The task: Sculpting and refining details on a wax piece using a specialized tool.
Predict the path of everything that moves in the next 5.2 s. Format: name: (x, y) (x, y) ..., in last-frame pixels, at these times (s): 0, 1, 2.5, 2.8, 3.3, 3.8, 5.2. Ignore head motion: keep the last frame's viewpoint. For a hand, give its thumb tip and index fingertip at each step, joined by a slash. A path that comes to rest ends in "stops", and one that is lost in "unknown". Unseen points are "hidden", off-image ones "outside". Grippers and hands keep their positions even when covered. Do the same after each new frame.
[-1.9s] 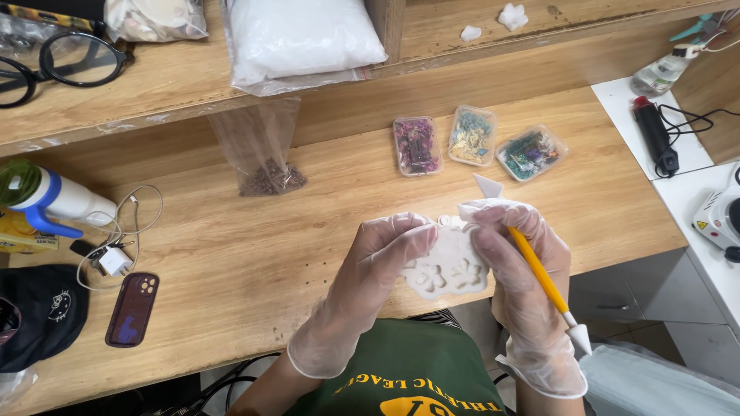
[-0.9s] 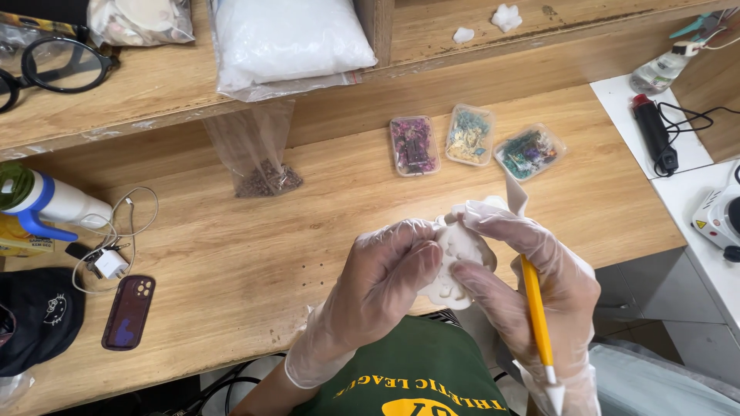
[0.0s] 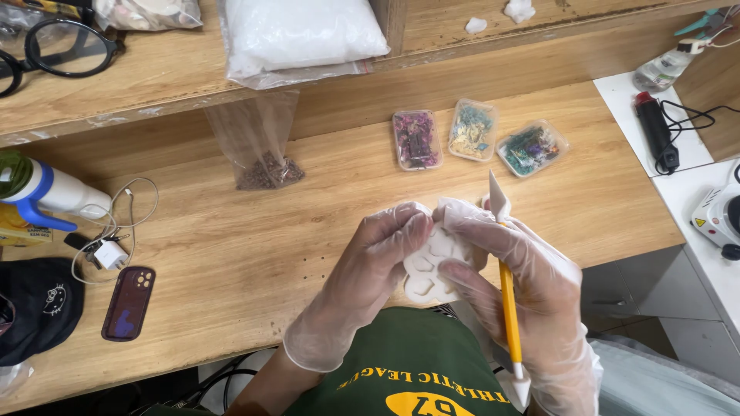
yellow sculpting tool with white tips: (508, 295) (533, 305) (620, 48) (608, 37) (683, 155) (543, 248) (511, 275)
white silicone flower mold: (435, 261) (450, 271) (431, 249) (427, 241) (441, 211) (459, 213) (456, 234)
small white wax flower: hidden hidden outside (568, 3) (548, 6) stops
left hand: (420, 217)/(433, 237) (436, 233)/(434, 262) (413, 223)/(412, 247) (410, 214)/(411, 239) (413, 195)/(422, 217) (444, 217)/(453, 206) (423, 196)/(439, 220)
right hand: (443, 266)/(459, 224) (482, 255)/(486, 244) outside outside (661, 90)/(621, 103) (479, 220)/(500, 183) (456, 232)/(488, 202)

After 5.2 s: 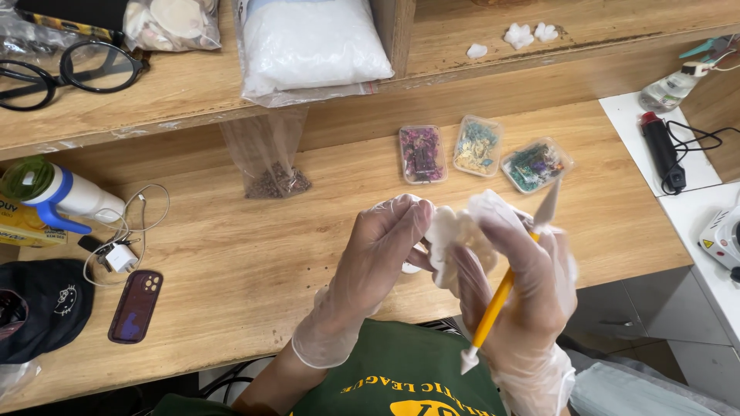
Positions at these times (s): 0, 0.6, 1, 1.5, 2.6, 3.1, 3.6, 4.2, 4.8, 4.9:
yellow sculpting tool with white tips: (505, 287) (495, 283) (494, 287) (501, 286) (502, 280) (486, 271) (491, 279) (493, 287) (482, 247) (484, 248)
white silicone flower mold: (453, 245) (435, 231) (436, 226) (441, 216) (431, 221) (424, 217) (440, 204) (432, 189) (409, 180) (409, 178)
left hand: (423, 207)/(438, 231) (420, 209)/(439, 228) (419, 215)/(435, 229) (421, 214)/(436, 221) (418, 209)/(437, 228) (411, 208)/(427, 228) (409, 210)/(426, 225) (409, 211)/(423, 215) (413, 216)/(405, 217) (410, 217)/(405, 218)
right hand: (454, 243)/(484, 215) (430, 249)/(482, 219) (428, 254)/(474, 217) (448, 245)/(490, 224) (452, 245)/(484, 220) (430, 247)/(466, 218) (441, 240)/(476, 218) (449, 233)/(474, 224) (442, 234)/(448, 201) (443, 233)/(448, 203)

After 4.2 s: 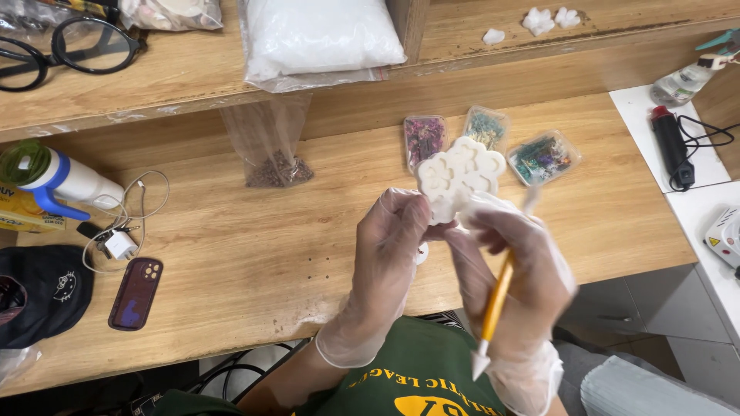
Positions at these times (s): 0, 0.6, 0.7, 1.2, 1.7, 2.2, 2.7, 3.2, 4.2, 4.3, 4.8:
yellow sculpting tool with white tips: (503, 284) (491, 243) (493, 245) (518, 248) (533, 258) (545, 250) (554, 259) (569, 288) (571, 289) (572, 289) (588, 290)
white silicone flower mold: (459, 179) (444, 169) (443, 167) (367, 206) (347, 254) stops
small white wax flower: hidden (438, 213) (436, 215) (448, 208) (459, 219) (470, 239) (474, 237) (486, 241) (481, 243) (480, 243) (491, 230)
left hand: (418, 205)/(431, 209) (422, 210)/(414, 211) (419, 210)/(414, 212) (343, 209)/(352, 213) (360, 216)/(350, 199) (464, 266)/(491, 209) (481, 269)/(489, 216) (490, 268)/(495, 217) (465, 236)/(480, 234) (466, 235)/(479, 238) (473, 253)/(493, 213)
right hand: (458, 228)/(485, 220) (450, 229)/(457, 195) (451, 229)/(457, 197) (470, 238)/(472, 193) (485, 234)/(485, 193) (495, 235)/(499, 185) (502, 242)/(500, 192) (502, 256)/(489, 244) (503, 254)/(490, 250) (501, 254)/(489, 250) (516, 244)/(501, 236)

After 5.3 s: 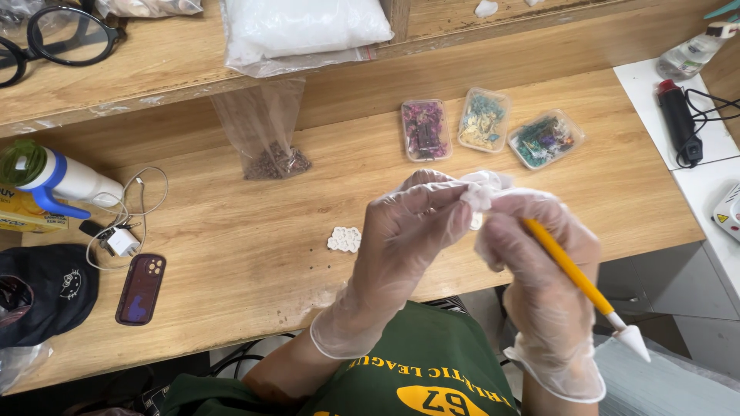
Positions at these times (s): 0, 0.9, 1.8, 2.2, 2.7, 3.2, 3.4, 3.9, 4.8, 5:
yellow sculpting tool with white tips: (561, 257) (642, 231) (653, 241) (652, 248) (646, 251) (666, 252) (591, 282) (576, 283) stops
small white wax flower: (478, 196) (487, 219) (489, 224) (491, 229) (494, 235) (491, 233) (489, 228) (488, 228) (496, 220) (499, 220)
left hand: (464, 214)/(479, 201) (471, 233)/(468, 220) (462, 222)/(489, 226) (462, 225)/(487, 232) (469, 228)/(491, 238) (458, 221)/(492, 234) (457, 217)/(489, 232) (463, 220)/(482, 228) (471, 234)/(488, 226) (473, 234)/(487, 226)
right hand: (495, 225)/(493, 214) (595, 238)/(571, 228) (616, 251)/(581, 233) (611, 253)/(576, 237) (603, 257)/(569, 241) (630, 241)/(597, 230) (530, 235)/(550, 214) (493, 246)/(532, 210) (498, 245)/(552, 210) (502, 241)/(548, 214)

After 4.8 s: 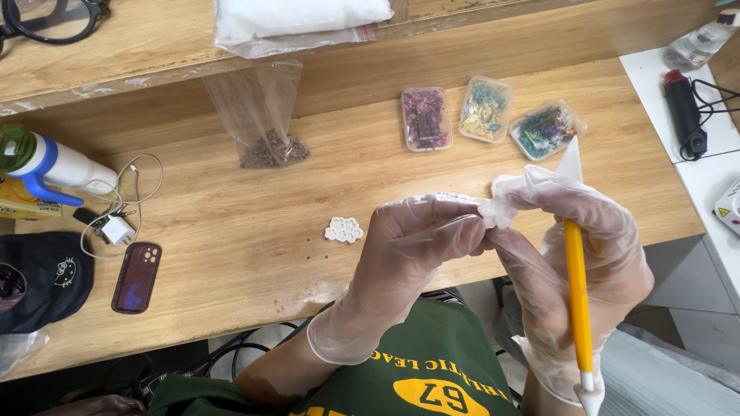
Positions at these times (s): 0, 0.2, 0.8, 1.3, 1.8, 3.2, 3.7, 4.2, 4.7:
yellow sculpting tool with white tips: (577, 280) (578, 280) (549, 271) (572, 257) (673, 185) outside (694, 42) (725, 68) (726, 105)
small white wax flower: (496, 213) (499, 213) (488, 205) (479, 170) outside outside stops
larger white wax flower: hidden hidden hidden outside outside outside outside outside (631, 25)
left hand: (469, 228)/(487, 219) (472, 228)/(487, 219) (455, 208)/(481, 197) (466, 179)/(474, 150) outside (527, 15)/outside (557, 11)/outside (644, 34)/outside (613, 31)/(609, 27)
right hand: (497, 239)/(554, 203) (501, 235)/(550, 207) (472, 226)/(520, 199) (519, 205)/(521, 189) (628, 128)/(624, 118) outside outside (637, 27)/outside (647, 40)/(665, 9)

